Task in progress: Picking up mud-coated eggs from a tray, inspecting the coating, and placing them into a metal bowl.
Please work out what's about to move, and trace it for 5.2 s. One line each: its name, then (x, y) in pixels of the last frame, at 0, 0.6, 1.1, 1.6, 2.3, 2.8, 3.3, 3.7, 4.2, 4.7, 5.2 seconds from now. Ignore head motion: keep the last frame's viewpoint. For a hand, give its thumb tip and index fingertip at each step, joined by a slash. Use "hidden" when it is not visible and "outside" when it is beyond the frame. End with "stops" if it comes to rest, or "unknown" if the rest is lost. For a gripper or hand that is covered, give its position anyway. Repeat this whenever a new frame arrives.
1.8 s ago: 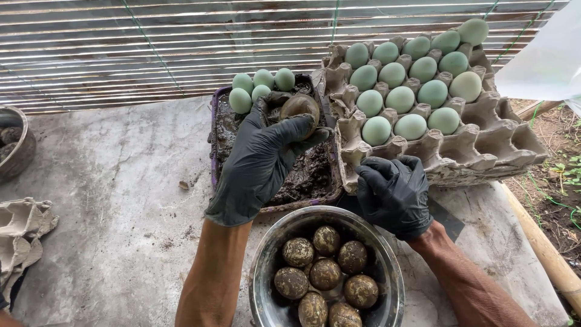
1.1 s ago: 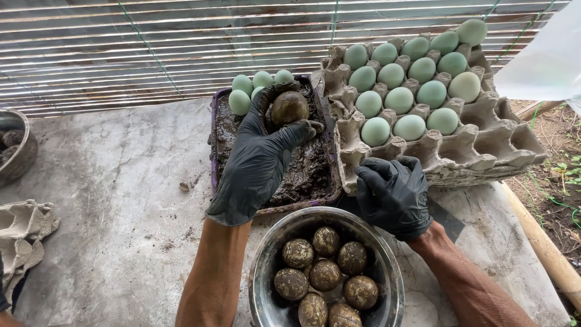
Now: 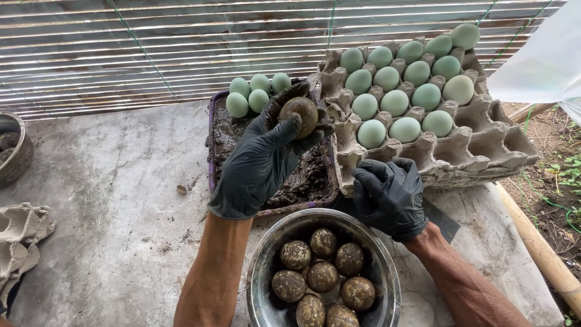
left hand: (294, 120)/(301, 92) (299, 121)/(302, 99) (300, 109)/(305, 96) (316, 123)/(290, 94) (295, 107)/(302, 100) (281, 107)/(291, 101) (287, 101)/(301, 109) (297, 110)/(292, 103) (295, 106)/(294, 94) (296, 111)/(294, 100) (296, 111)/(294, 96)

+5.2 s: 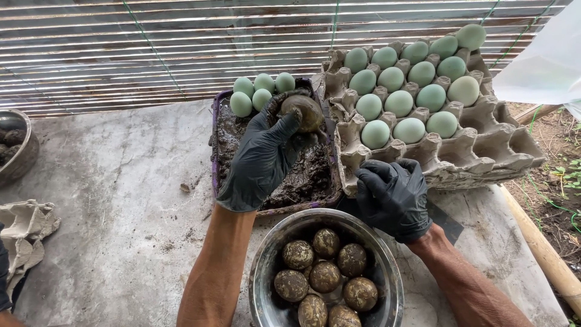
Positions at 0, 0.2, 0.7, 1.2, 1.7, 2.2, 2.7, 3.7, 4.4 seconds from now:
mud-coated egg: (301, 113) (298, 119) (295, 116) (300, 120) (302, 122) (302, 124) (298, 120) (304, 117) (297, 131)
left hand: (300, 110)/(298, 94) (299, 110)/(299, 101) (307, 111)/(296, 100) (304, 106)/(304, 105) (296, 103)/(306, 105) (317, 125)/(312, 113) (310, 116)/(295, 106) (300, 106)/(310, 103) (287, 101)/(300, 102)

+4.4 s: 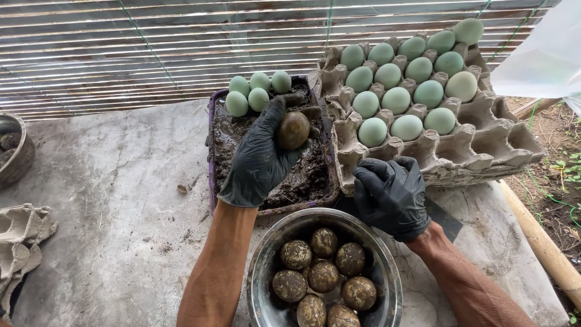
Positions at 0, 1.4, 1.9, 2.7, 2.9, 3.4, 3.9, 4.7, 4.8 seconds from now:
mud-coated egg: (293, 130) (305, 125) (333, 141) (319, 236) (313, 232) (305, 233) stops
left hand: (282, 100)/(296, 101) (309, 109)/(314, 115) (337, 149)/(342, 120) (320, 234)/(327, 237) (310, 235)/(321, 233) (298, 210)/(304, 236) (258, 134)/(260, 122) (272, 114)/(267, 89) (273, 112)/(269, 90)

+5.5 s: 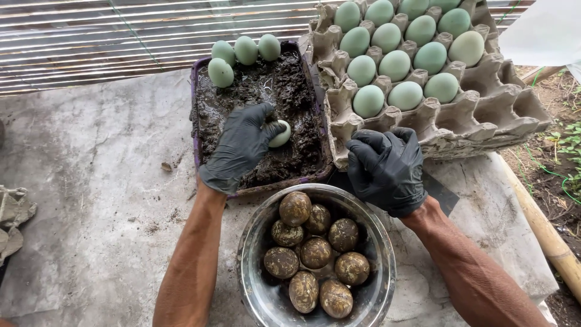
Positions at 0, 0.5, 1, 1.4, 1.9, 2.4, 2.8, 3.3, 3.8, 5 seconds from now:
duck egg: (276, 134) (284, 144) stops
left hand: (286, 125)/(279, 123) (295, 143)/(296, 129) (293, 154)/(290, 126) (291, 149)/(288, 130) (296, 150)/(289, 128) (300, 158)/(291, 127) (296, 150)/(293, 129) (305, 157)/(295, 135) (302, 156)/(295, 137) (303, 153)/(291, 133)

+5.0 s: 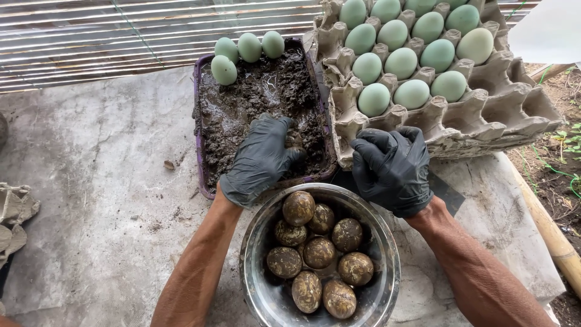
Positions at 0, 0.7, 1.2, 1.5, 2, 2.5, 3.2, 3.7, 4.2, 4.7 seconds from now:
duck egg: (289, 141) (289, 141) (290, 141) (290, 143) (289, 144) (291, 144) (278, 142) (272, 132) (263, 120) (265, 125)
left hand: (306, 152)/(295, 131) (303, 151)/(297, 126) (306, 155)/(296, 130) (302, 155)/(301, 129) (305, 155)/(301, 129) (302, 162)/(296, 138) (290, 157)/(280, 132) (294, 150)/(281, 121) (279, 130)/(265, 119) (284, 136)/(270, 115)

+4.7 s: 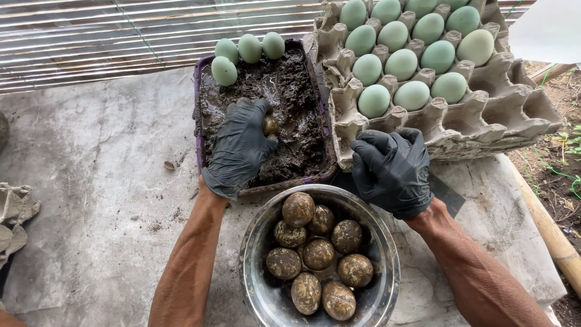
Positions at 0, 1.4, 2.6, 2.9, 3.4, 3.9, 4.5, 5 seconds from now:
duck egg: (266, 126) (247, 122) (271, 121) (275, 114) (278, 114) (281, 115) (277, 100) (295, 112)
left hand: (284, 137)/(271, 116) (265, 140)/(252, 115) (268, 96)/(274, 94) (289, 113)/(282, 100) (277, 89)/(281, 108) (295, 116)/(288, 94) (278, 83)/(288, 104) (288, 104)/(290, 94)

